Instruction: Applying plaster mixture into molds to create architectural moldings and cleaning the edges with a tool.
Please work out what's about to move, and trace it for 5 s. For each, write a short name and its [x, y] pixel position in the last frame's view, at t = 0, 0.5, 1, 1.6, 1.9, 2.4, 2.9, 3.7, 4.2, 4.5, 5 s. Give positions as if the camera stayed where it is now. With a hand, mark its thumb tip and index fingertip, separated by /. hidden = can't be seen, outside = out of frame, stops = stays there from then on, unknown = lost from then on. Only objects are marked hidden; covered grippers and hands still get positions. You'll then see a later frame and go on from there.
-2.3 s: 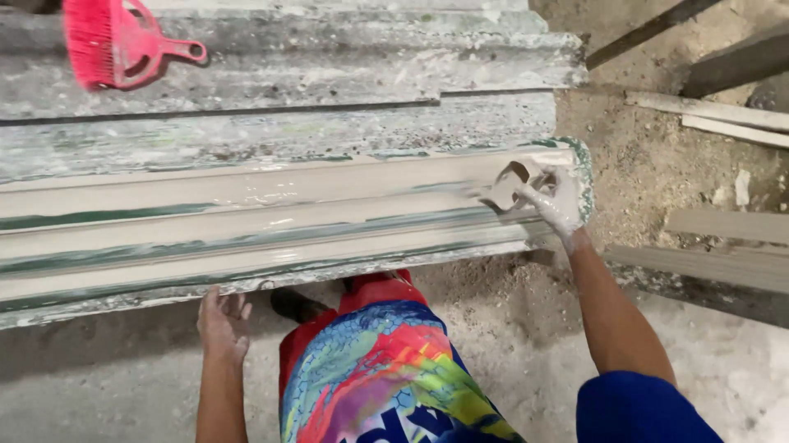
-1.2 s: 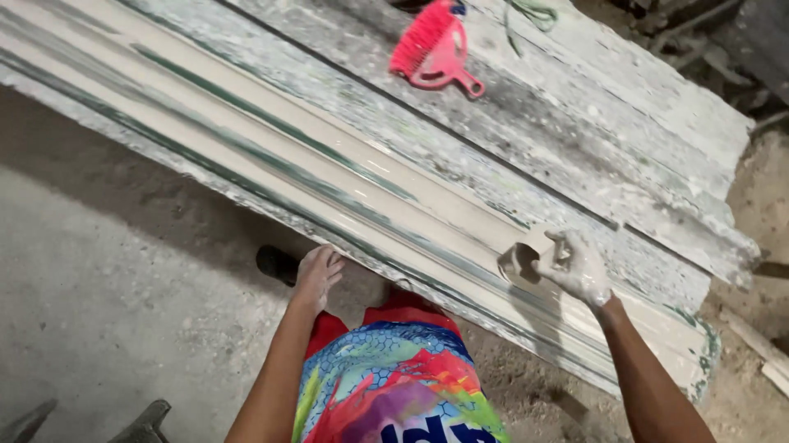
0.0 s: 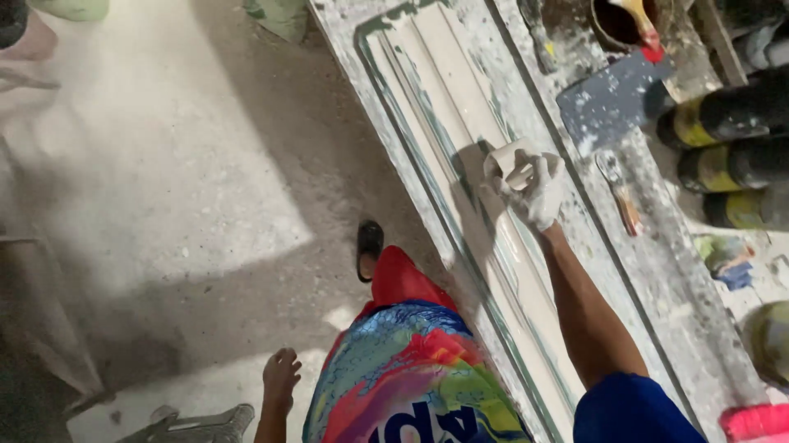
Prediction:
plaster-coated plastic scoop cup: [509, 167] [454, 57] outside outside outside outside [399, 47] [465, 177] [533, 317] [578, 408] outside
left hand: [290, 352]/[292, 354] [277, 169]/[276, 169] outside [329, 18]/outside [326, 8]/outside outside [334, 74]/[343, 93] [406, 177]/[414, 185] [472, 296]/[472, 292] [505, 360]/[501, 351] outside/[533, 439]
right hand: [494, 186]/[521, 159] [440, 81]/[465, 46] outside outside outside outside [409, 56]/[410, 53] [476, 180]/[487, 184] [548, 322]/[560, 323] [595, 419]/[601, 409] outside

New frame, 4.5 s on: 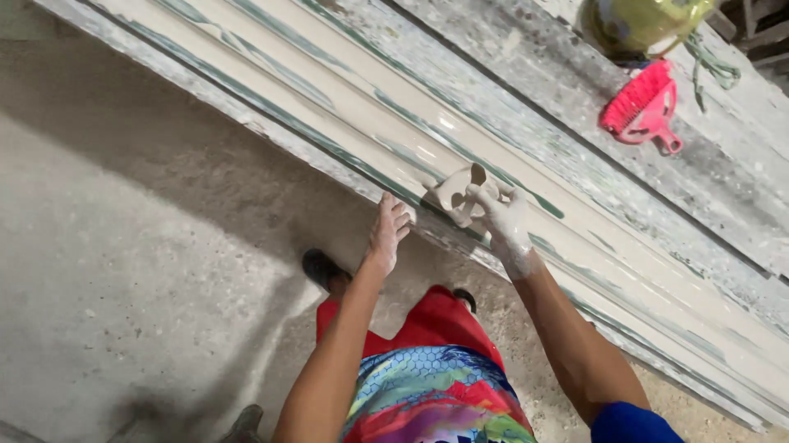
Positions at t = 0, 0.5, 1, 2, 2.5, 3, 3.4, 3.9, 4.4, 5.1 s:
plaster-coated plastic scoop cup: [461, 191] [610, 288] [722, 358] outside [760, 360] [612, 258] [463, 166] [252, 39] outside outside
left hand: [384, 197]/[392, 198] [482, 268]/[474, 261] [544, 298]/[534, 294] [550, 306]/[543, 307] [528, 304]/[517, 298] [451, 299]/[451, 292] [329, 315]/[342, 304] [223, 312]/[244, 297] [49, 253]/[74, 243] outside
right hand: [473, 187]/[485, 180] [624, 292]/[637, 282] [743, 363]/[742, 356] outside [770, 370]/[785, 345] [618, 272]/[629, 237] [473, 181]/[479, 141] [262, 53]/[253, 1] outside outside

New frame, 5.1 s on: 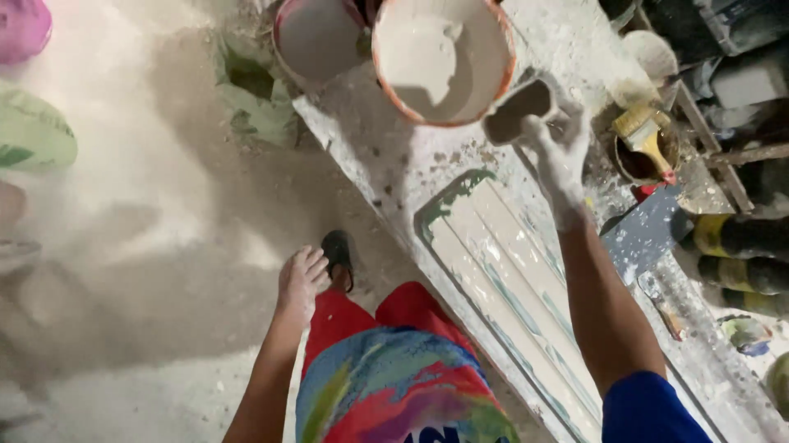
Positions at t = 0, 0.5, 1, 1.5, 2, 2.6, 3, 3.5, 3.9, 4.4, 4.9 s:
plaster-coated plastic scoop cup: [519, 112] [431, 73] [421, 73] [527, 168] [539, 237] [609, 343] [679, 431] outside outside outside outside
left hand: [301, 257]/[310, 251] [274, 206]/[288, 209] [269, 216]/[282, 218] [283, 228]/[292, 226] [344, 316]/[348, 307] [417, 420]/[413, 400] outside outside outside outside outside
right hand: [529, 122]/[553, 101] [417, 91]/[446, 50] [445, 62]/[438, 63] [557, 172]/[546, 172] [555, 240]/[556, 234] [628, 350]/[630, 340] [697, 438]/[696, 429] outside outside outside outside

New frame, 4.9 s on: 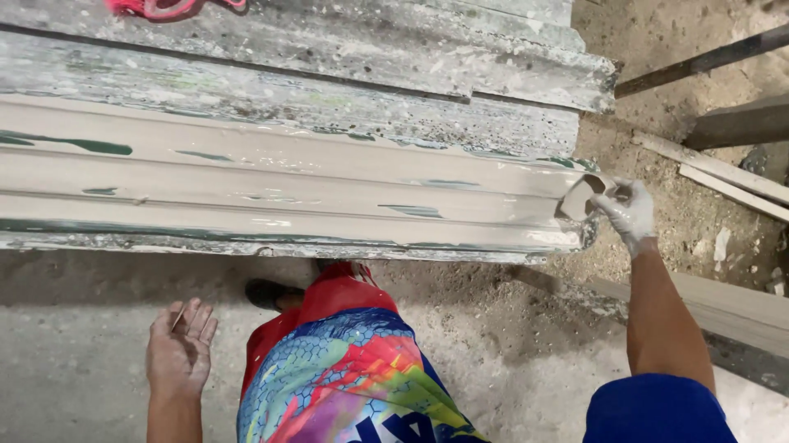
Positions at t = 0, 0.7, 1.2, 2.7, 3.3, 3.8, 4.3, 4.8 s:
plaster-coated plastic scoop cup: [581, 199] [353, 165] [47, 99] outside outside outside [305, 188] [531, 213]
left hand: [164, 312]/[179, 306] [100, 338]/[125, 318] outside outside outside outside outside/[22, 349] [154, 314]/[170, 309]
right hand: [592, 199]/[613, 180] [352, 162]/[370, 133] [37, 106]/[53, 62] outside outside outside [293, 196]/[331, 170] [508, 220]/[558, 214]

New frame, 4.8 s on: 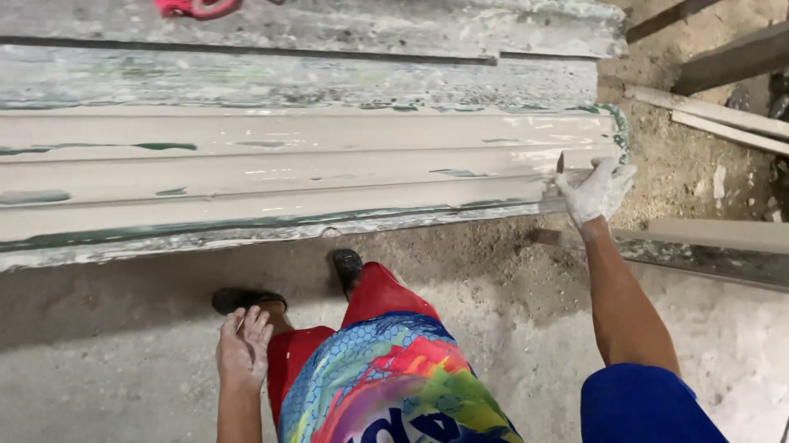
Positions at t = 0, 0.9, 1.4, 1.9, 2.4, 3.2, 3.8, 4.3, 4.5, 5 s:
plaster-coated plastic scoop cup: [576, 166] [644, 152] [433, 127] outside hidden hidden outside outside outside outside
left hand: [231, 318]/[243, 313] [212, 327]/[223, 323] [150, 312]/[167, 297] outside outside outside outside outside outside outside
right hand: [555, 176]/[602, 162] [594, 155]/[649, 156] [483, 134]/[450, 104] outside unknown

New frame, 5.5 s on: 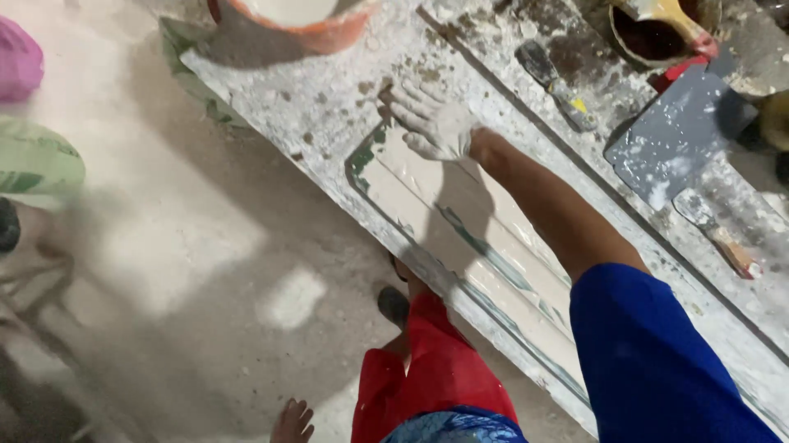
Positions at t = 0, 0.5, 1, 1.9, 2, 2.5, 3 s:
left hand: [289, 399]/[296, 401] outside outside outside outside outside outside
right hand: [411, 137]/[396, 99] [541, 263]/[525, 230] [716, 428]/[705, 403] outside outside outside outside

